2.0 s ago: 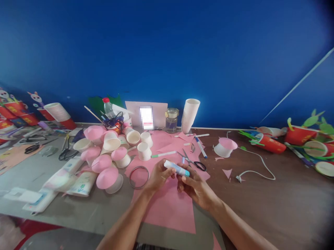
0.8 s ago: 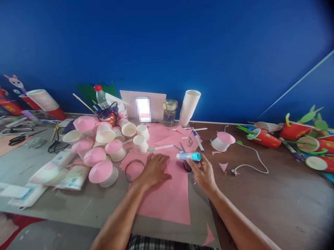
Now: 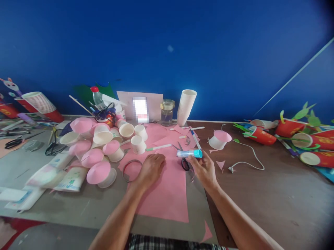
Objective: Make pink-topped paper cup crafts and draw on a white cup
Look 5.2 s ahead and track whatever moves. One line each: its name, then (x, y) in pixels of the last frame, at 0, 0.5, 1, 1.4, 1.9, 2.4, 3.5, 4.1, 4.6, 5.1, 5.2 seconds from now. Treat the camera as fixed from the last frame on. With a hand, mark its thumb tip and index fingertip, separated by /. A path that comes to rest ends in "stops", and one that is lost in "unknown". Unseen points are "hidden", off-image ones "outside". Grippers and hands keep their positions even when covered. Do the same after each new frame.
blue and white glue stick: (189, 153) (190, 154) (191, 153) (197, 150) (193, 152) (191, 153) (178, 163) (179, 167) (177, 164) (178, 160) (178, 161)
pink paper circle: (167, 167) (167, 167) (167, 167) (168, 154) (167, 170) (166, 169) (169, 174) stops
left hand: (164, 162)/(166, 164) (166, 166)/(166, 165) (168, 169)/(168, 169) (158, 151)/(157, 155) (155, 167)/(167, 164) (165, 167)/(169, 164) (167, 173)/(170, 166) (169, 176)/(170, 165) stops
right hand: (189, 155)/(189, 155) (189, 155)/(190, 156) (192, 154)/(192, 156) (198, 151)/(198, 152) (195, 153)/(195, 153) (191, 155)/(191, 155) (178, 165)/(176, 161) (179, 168)/(180, 172) (176, 165)/(175, 165) (177, 161)/(179, 162) (175, 163)/(177, 165)

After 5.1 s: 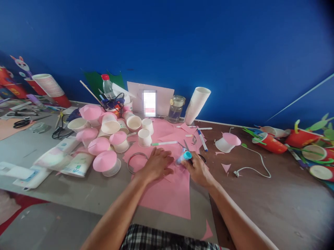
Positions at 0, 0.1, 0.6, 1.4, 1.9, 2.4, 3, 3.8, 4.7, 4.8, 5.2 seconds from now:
blue and white glue stick: (184, 158) (184, 158) (184, 158) (183, 163) (184, 160) (184, 160) (185, 162) (184, 161) (195, 157) (197, 156) (187, 161)
pink paper circle: (173, 170) (173, 170) (173, 170) (173, 170) (173, 170) (173, 170) (173, 170) (173, 170) (185, 173) (185, 174) (180, 167)
left hand: (172, 172)/(174, 163) (172, 172)/(174, 163) (172, 172)/(174, 163) (173, 172)/(174, 162) (172, 172)/(174, 163) (172, 172)/(174, 163) (172, 172)/(174, 163) (173, 172)/(175, 158) (173, 167)/(179, 168) (173, 170)/(180, 172) (170, 166)/(173, 166)
right hand: (183, 158)/(185, 159) (181, 160)/(183, 162) (184, 158)/(185, 160) (182, 165)/(184, 168) (181, 162)/(183, 164) (182, 162)/(181, 162) (184, 163)/(185, 164) (183, 164)/(183, 166) (194, 159)/(193, 155) (196, 158)/(195, 155) (186, 163)/(184, 159)

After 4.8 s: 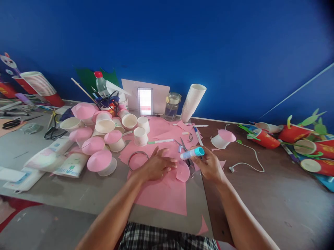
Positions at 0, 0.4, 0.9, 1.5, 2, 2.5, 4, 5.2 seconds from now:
blue and white glue stick: (192, 153) (183, 158) (182, 165) (183, 159) (182, 158) (186, 156) stops
pink paper circle: (181, 172) (176, 164) (173, 166) stops
left hand: (169, 168)/(176, 170) (167, 164)/(170, 164) stops
right hand: (192, 155)/(191, 152) (181, 161)/(180, 157) (181, 168)/(182, 169) (181, 160)/(181, 161) (182, 160)/(181, 158) (185, 157)/(184, 157) (186, 160)/(183, 156) (184, 160)/(183, 158)

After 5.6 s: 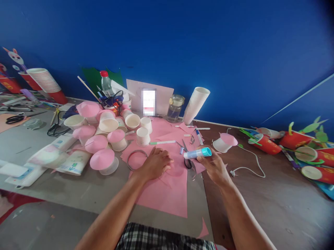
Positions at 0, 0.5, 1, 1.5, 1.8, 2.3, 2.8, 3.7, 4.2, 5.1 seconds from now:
blue and white glue stick: (197, 153) (191, 152) (177, 156) (175, 158) (174, 156) (175, 156) (175, 159) (177, 161) (195, 147) (205, 148)
pink paper circle: (176, 167) (176, 167) (176, 167) (176, 167) (176, 167) (176, 167) (176, 167) (176, 167) (176, 167) (185, 164)
left hand: (169, 167)/(173, 164) (171, 163)/(174, 161) (173, 154)/(177, 152) (175, 157)/(174, 154) (173, 155)/(173, 153) (172, 155)/(173, 153) (174, 158)/(172, 157) (177, 161)/(173, 159) (170, 154)/(170, 149) (166, 157)/(168, 156)
right hand: (197, 156)/(195, 152) (191, 160)/(189, 153) (179, 164)/(178, 159) (183, 156)/(177, 167) (181, 164)/(179, 164) (177, 166)/(181, 161) (175, 169)/(178, 166) (176, 168)/(175, 160) (194, 151)/(194, 146) (185, 157)/(183, 150)

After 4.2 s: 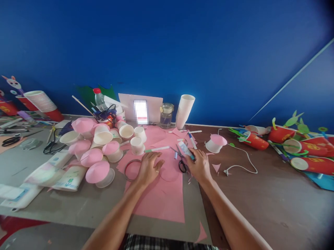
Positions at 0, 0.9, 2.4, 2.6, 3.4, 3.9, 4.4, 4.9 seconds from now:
blue and white glue stick: (186, 151) (195, 151) stops
pink paper circle: (170, 171) (172, 168) (176, 161) (174, 161) (173, 160) (174, 162) (184, 167) (174, 168)
left hand: (164, 160)/(164, 155) (161, 163)/(163, 162) (170, 165)/(165, 171) (169, 164)/(166, 169) (170, 165)/(166, 170) (168, 166)/(167, 169) (166, 160)/(169, 168) (169, 166)/(168, 168)
right hand: (187, 155)/(186, 150) (178, 161)/(177, 155) (178, 159)/(177, 162) (176, 161)/(175, 161) (173, 163)/(176, 170) (173, 165)/(174, 167) (185, 166)/(180, 162) (180, 170)/(169, 167)

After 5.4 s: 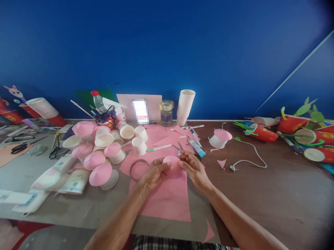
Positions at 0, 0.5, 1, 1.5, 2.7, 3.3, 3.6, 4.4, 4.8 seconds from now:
pink paper circle: (173, 167) (174, 170) (172, 168) (169, 161) (178, 162) (185, 156) (186, 157) (187, 156) (188, 155)
white paper cup: (139, 146) (139, 146) (139, 146) (139, 146) (139, 146) (170, 162) (171, 164) (171, 162) (174, 164)
left hand: (172, 164)/(170, 166) (172, 164)/(167, 166) (167, 159)/(165, 163) (163, 156)/(159, 163) (142, 147)/(134, 140) (176, 169)/(170, 154) (177, 170)/(171, 155) (170, 166)/(174, 160) (167, 161)/(177, 165)
right hand: (180, 160)/(180, 153) (179, 165)/(176, 155) (178, 164)/(177, 153) (180, 162)/(178, 151) (185, 159)/(182, 150) (192, 153)/(189, 147) (190, 153)/(188, 148) (190, 153)/(189, 144) (191, 153)/(191, 143)

